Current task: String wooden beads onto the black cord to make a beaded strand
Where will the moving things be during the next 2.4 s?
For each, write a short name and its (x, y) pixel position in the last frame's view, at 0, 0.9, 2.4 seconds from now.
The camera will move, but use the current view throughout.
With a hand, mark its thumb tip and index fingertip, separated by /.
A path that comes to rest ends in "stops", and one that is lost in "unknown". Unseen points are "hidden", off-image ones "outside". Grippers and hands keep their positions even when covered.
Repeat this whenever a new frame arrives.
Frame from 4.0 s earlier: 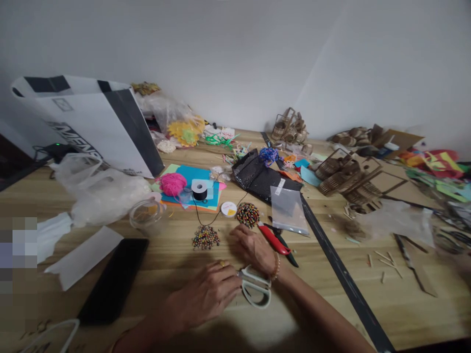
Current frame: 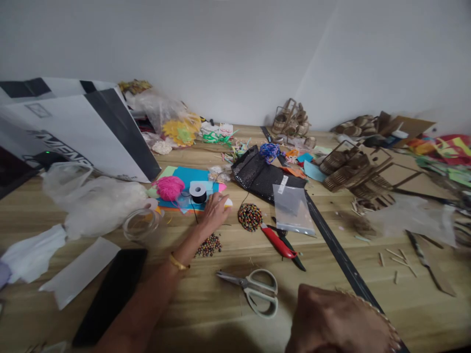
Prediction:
left hand: (229, 207)/(230, 196) (219, 213)/(220, 215) (212, 267)/(206, 265)
right hand: outside (226, 228)/(228, 229) (231, 219)/(223, 211)

